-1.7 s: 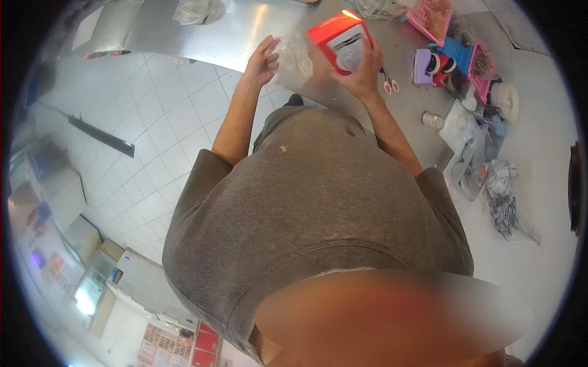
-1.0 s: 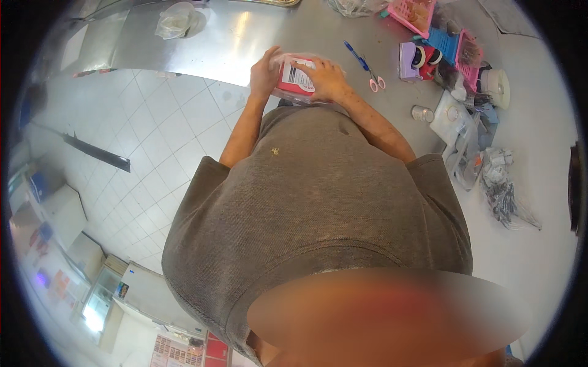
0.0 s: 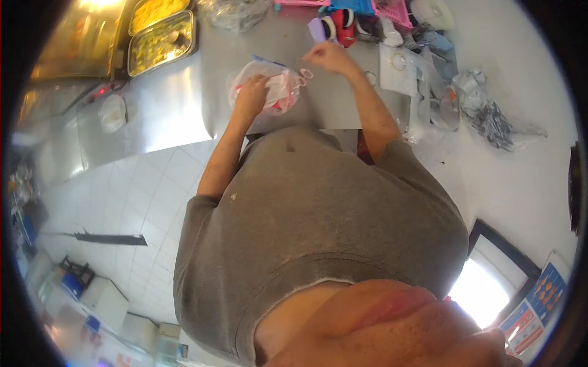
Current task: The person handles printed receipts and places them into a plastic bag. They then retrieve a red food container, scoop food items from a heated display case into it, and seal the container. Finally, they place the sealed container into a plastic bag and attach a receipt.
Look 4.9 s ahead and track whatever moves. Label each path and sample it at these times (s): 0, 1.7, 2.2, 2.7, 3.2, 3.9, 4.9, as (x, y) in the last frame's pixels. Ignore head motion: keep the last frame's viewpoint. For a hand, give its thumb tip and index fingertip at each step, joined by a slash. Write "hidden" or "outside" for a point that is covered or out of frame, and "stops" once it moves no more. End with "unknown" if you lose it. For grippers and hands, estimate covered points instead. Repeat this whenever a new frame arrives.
red food box with white label: (274, 93) (261, 96) stops
clear plastic carrier bag: (264, 85) (252, 90) stops
thin translucent plastic bag: hidden (343, 32) (305, 57) (325, 60) (331, 51) (357, 36) hidden
small clear sauce packet: hidden (345, 27) (297, 50) (313, 55) (307, 51) (319, 53) (299, 60)
left hand: (267, 93)/(267, 78) (309, 62)/(311, 61) (316, 54)/(312, 48) (318, 50)/(316, 46) (318, 48)/(316, 47) (322, 60)/(313, 59) (283, 56)/(292, 53)
right hand: (311, 60)/(311, 56) (342, 55)/(343, 44) (326, 65)/(323, 60) (345, 47)/(339, 45) (348, 41)/(343, 42) (374, 33)/(373, 27) (313, 59)/(309, 50)

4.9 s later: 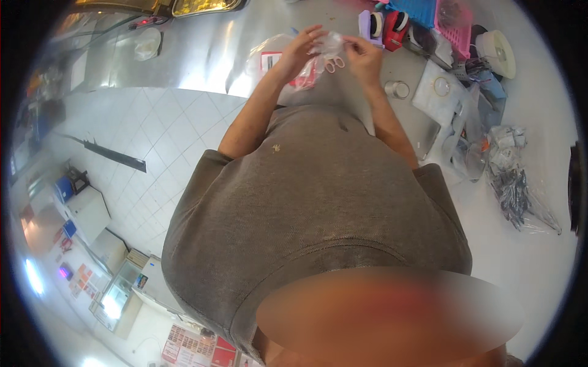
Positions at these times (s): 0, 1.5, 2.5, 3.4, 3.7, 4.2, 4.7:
red food box with white label: (283, 70) (278, 70) (284, 70) (335, 50) (280, 49) (292, 58) (288, 54)
clear plastic carrier bag: (273, 62) (275, 68) (285, 57) (335, 27) (277, 28) (283, 49) (281, 52)
left hand: (310, 34)/(323, 34) (247, 88)/(249, 76) (287, 73)/(294, 50) (311, 9)/(331, 1) (273, 31)/(273, 17) (299, 40)/(293, 42) (465, 129)/(466, 123)
right hand: (345, 47)/(344, 37) (333, 45)/(334, 39) (291, 66)/(292, 60) (363, 64)/(379, 50) (468, 145)/(471, 144) (472, 159)/(472, 159) (519, 198)/(519, 188)

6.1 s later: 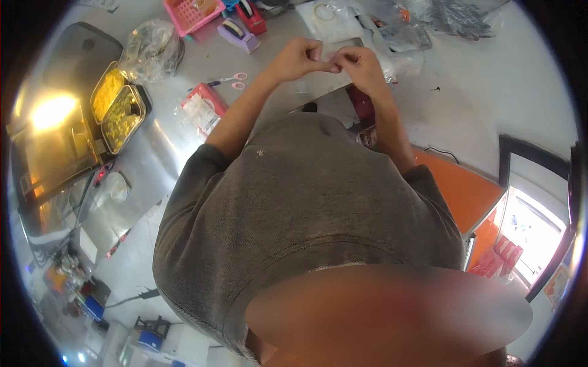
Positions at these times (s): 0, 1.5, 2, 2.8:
small flat clear plastic bag: (327, 57) (253, 77) (259, 65) (250, 72)
left hand: (324, 60)/(311, 58) (234, 87)/(235, 71) (256, 84)/(254, 78) (228, 76)/(227, 71)
right hand: (334, 59)/(335, 59) (276, 70)/(277, 64) (263, 80)/(261, 75) (270, 63)/(266, 64)

